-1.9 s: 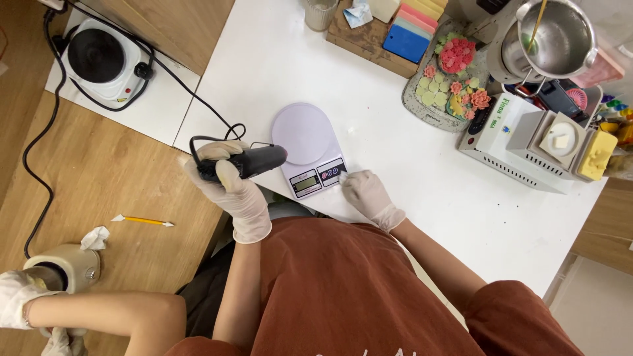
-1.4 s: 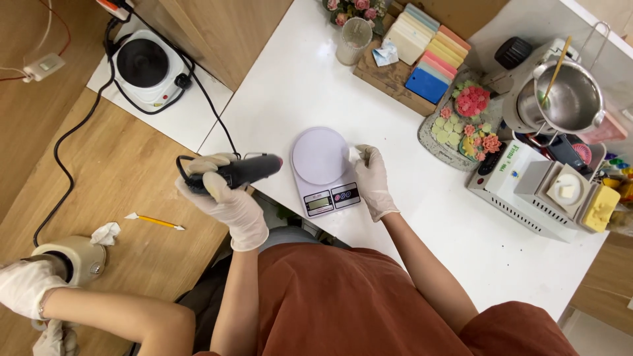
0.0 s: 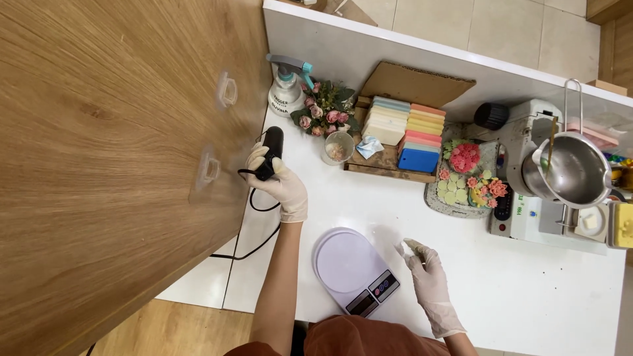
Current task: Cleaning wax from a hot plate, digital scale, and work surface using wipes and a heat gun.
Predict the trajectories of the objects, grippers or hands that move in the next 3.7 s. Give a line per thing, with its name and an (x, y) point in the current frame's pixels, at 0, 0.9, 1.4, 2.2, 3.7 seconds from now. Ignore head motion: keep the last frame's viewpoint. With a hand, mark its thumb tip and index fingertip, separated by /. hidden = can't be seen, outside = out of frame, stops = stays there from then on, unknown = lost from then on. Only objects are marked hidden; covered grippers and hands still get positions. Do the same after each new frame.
black heat gun with red nozzle: (269, 152) (277, 154) (273, 148) (281, 175) (331, 201)
small white wipe: (405, 249) (393, 249) (392, 250) (400, 237) (447, 232)
left hand: (279, 158)/(262, 160) (279, 158)/(266, 160) (287, 156)/(269, 156) (292, 175)/(274, 173) (314, 199)/(297, 199)
right hand: (411, 256)/(410, 245) (397, 256)/(394, 244) (398, 257)/(394, 245) (405, 246)/(401, 242) (445, 254)/(446, 231)

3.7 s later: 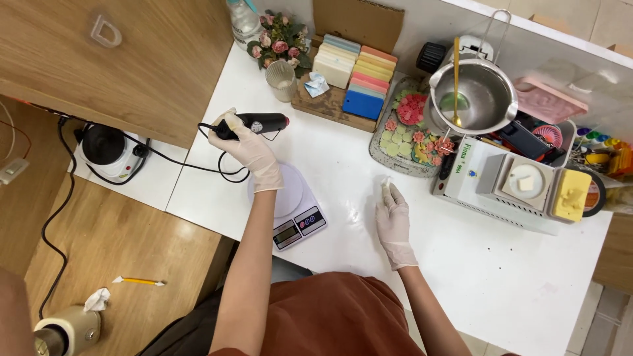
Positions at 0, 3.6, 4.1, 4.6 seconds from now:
black heat gun with red nozzle: (252, 125) hidden hidden (133, 140)
small white wipe: (385, 184) (265, 71) (261, 90) (274, 115)
right hand: (378, 205)/(385, 184) (254, 96)/(266, 72) (258, 114)/(264, 88) (276, 135)/(274, 116)

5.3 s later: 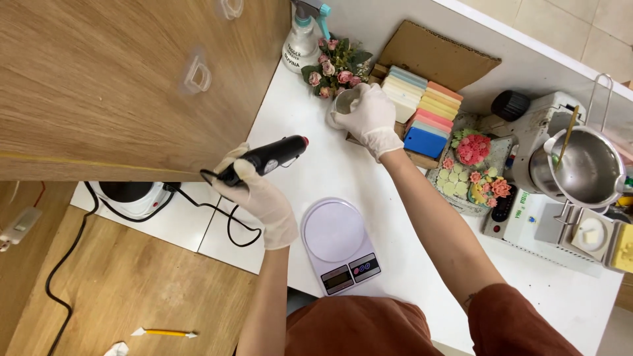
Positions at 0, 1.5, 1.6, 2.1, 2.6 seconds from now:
black heat gun with red nozzle: (264, 159) (281, 130) (278, 134) (270, 136) (263, 152)
clear ribbed cup: (344, 107) (406, 188) stops
left hand: (240, 160)/(231, 159) (251, 126)/(249, 129) (247, 129)/(236, 132) (238, 139)/(236, 140) (231, 162)/(228, 160)
right hand: (334, 112)/(355, 95) (399, 195)/(427, 170) (418, 187)/(435, 169) (338, 140)/(337, 139) (325, 122)/(334, 95)

